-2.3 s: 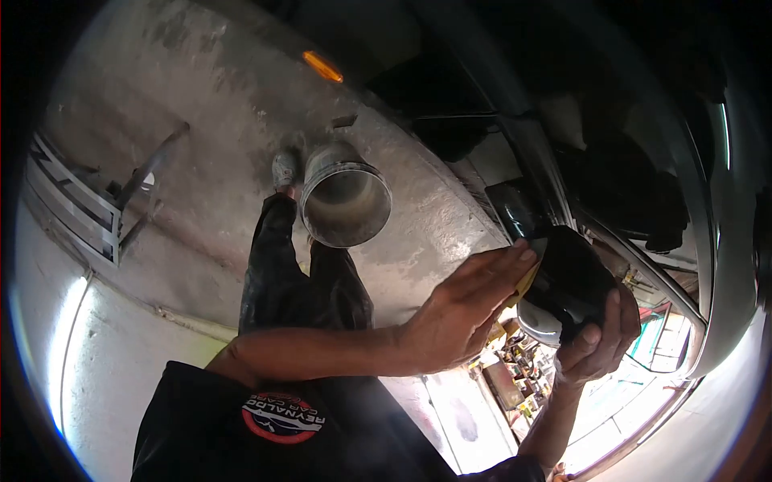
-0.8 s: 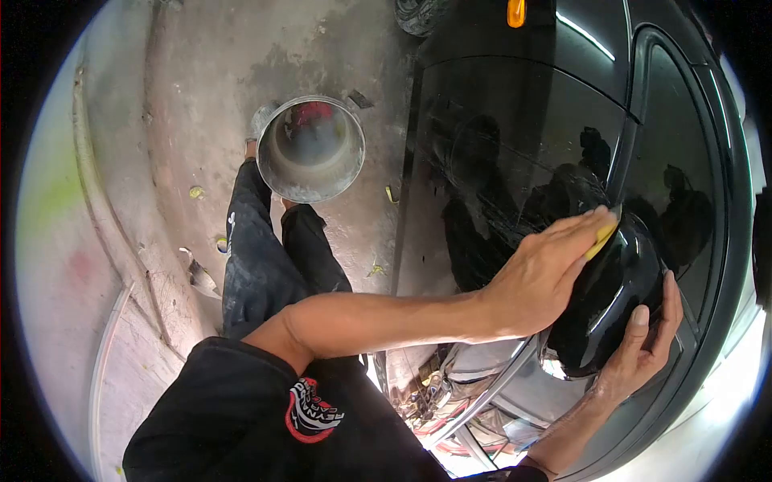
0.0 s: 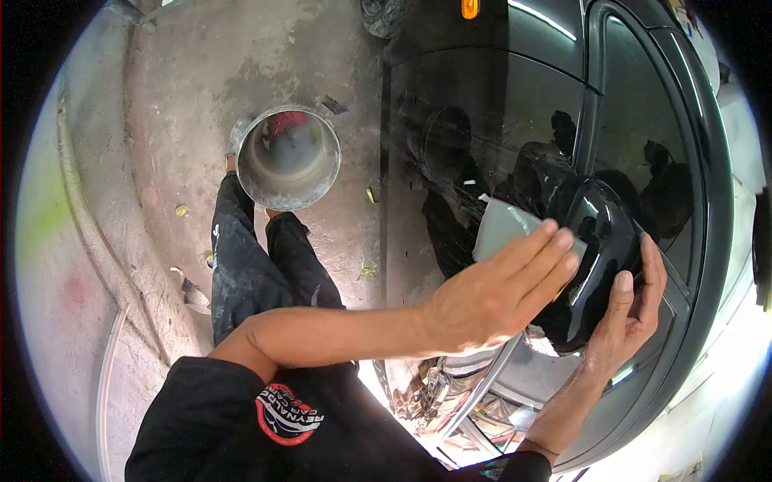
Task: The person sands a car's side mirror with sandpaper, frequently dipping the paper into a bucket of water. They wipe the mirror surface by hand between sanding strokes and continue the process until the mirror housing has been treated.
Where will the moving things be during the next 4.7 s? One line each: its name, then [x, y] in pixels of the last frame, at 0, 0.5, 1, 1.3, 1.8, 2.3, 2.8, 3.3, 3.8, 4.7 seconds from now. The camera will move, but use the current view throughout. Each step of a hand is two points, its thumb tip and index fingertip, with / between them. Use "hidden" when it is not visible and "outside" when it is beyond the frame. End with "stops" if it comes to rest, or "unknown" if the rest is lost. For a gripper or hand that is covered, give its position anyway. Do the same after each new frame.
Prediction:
grey and yellow folded sandpaper: [513, 235] [545, 166] [564, 202] [563, 197] [541, 195] [531, 234] [586, 168] [579, 186] [577, 212] [559, 202]
left hand: [531, 286]/[571, 243] [583, 223]/[608, 200] [545, 231]/[561, 185] [543, 220]/[558, 180] [538, 217]/[543, 198] [525, 239]/[536, 224] [559, 181]/[571, 172] [563, 192]/[583, 188] [555, 220]/[582, 178] [554, 204]/[557, 194]

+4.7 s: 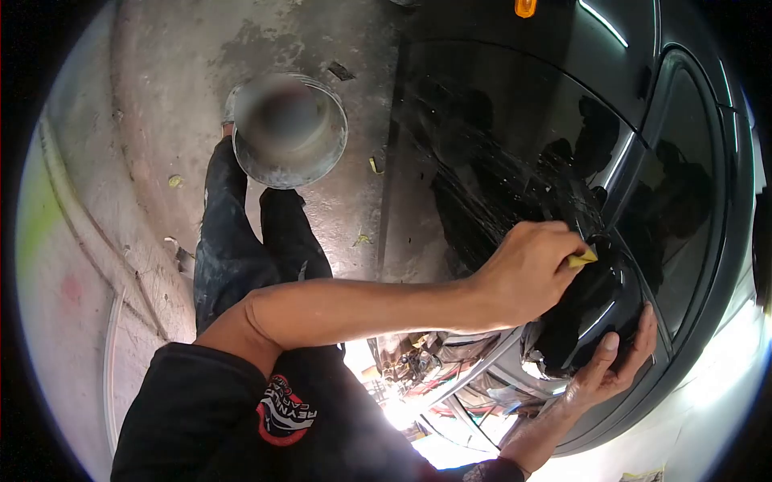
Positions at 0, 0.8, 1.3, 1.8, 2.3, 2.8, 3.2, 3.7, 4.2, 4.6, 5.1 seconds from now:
grey and yellow folded sandpaper: [583, 257] [609, 258] [617, 288] [621, 306] [624, 325] [627, 346] [571, 181] [642, 205] [401, 435] [325, 374] [345, 373]
left hand: [577, 259]/[582, 246] [594, 262]/[619, 250] [605, 280]/[644, 268] [607, 322]/[655, 317] [626, 355]/[661, 342] [613, 352]/[659, 351] [549, 178]/[585, 173] [621, 191]/[655, 210] [428, 463]/[460, 458] [646, 345]/[649, 307] [644, 350]/[639, 303]
right hand: [618, 334]/[649, 306] [616, 335]/[647, 310] [629, 343]/[654, 316] [651, 362]/[671, 335] [661, 367]/[680, 341] [659, 368]/[677, 342] [604, 320]/[666, 297] [516, 243]/[581, 217] [369, 408]/[379, 379] [325, 376]/[330, 365] [342, 376]/[349, 366]

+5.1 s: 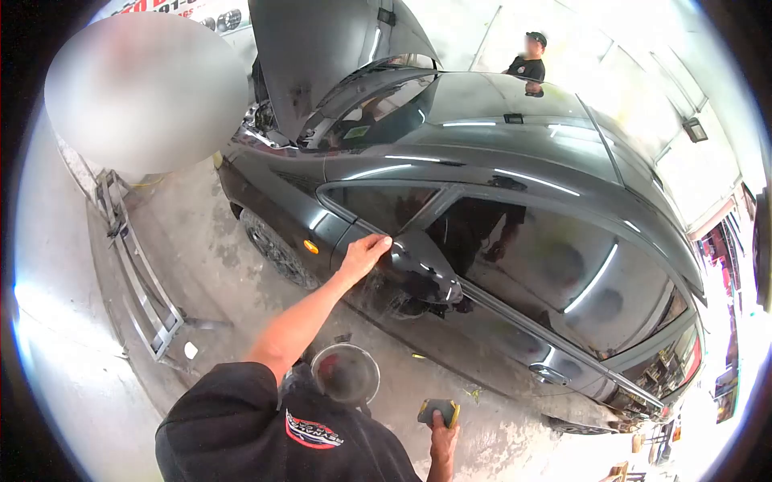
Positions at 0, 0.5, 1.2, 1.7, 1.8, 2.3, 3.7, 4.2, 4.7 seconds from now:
grey and yellow folded sandpaper: [439, 413] [375, 370] [354, 397] [350, 423] [350, 424] [353, 421] [345, 422] [361, 418] [354, 415]
left hand: [389, 240]/[387, 240] [388, 234]/[386, 234] [383, 255]/[374, 237] [391, 272]/[374, 250] [393, 274]/[376, 252] [409, 308]/[397, 275] [336, 420]/[340, 420] [342, 405]/[345, 399] [334, 391]/[336, 386]
right hand: [435, 414]/[440, 410] [371, 369]/[381, 363] [351, 392]/[366, 389] [344, 415]/[371, 416] [343, 417]/[371, 417] [351, 417]/[363, 412] [344, 411]/[350, 411] [356, 409]/[356, 408] [341, 406]/[356, 401]

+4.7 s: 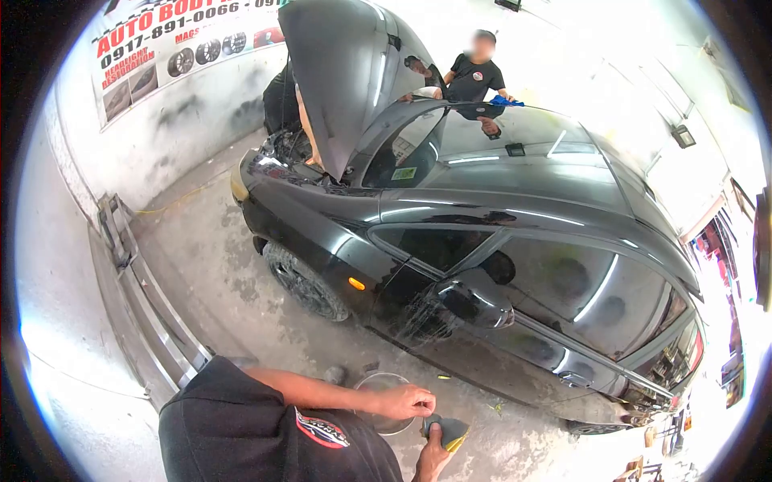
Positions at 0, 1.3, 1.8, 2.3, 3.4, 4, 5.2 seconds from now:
grey and yellow folded sandpaper: [446, 431] [421, 384] [434, 345] [430, 367] [442, 392] [469, 292] [499, 260]
left hand: [430, 414]/[429, 410] [417, 360]/[419, 361] [427, 291]/[441, 276] [463, 278]/[471, 255] [438, 290]/[445, 269] [429, 297]/[436, 279] [442, 280]/[453, 260]
right hand: [434, 426]/[445, 419] [414, 381]/[425, 369] [431, 333]/[427, 346] [424, 354]/[420, 362] [436, 383]/[446, 382] [455, 286]/[470, 286] [494, 261]/[497, 247]

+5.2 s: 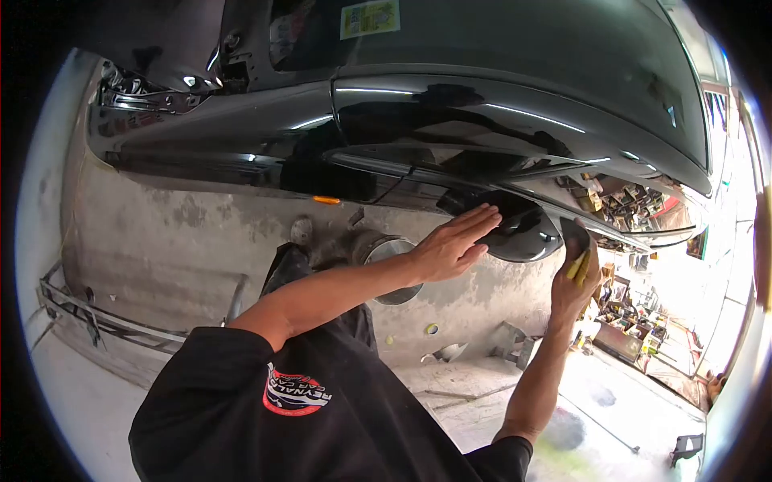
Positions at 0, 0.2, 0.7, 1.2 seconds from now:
grey and yellow folded sandpaper: [577, 249] [549, 240] [540, 244] [519, 232]
left hand: [483, 248]/[499, 215] [469, 248]/[484, 219] [457, 259]/[467, 229] [395, 260]/[410, 244]
right hand: [567, 240]/[576, 219] [551, 235]/[551, 205] [543, 237]/[536, 210] [533, 233]/[519, 200]

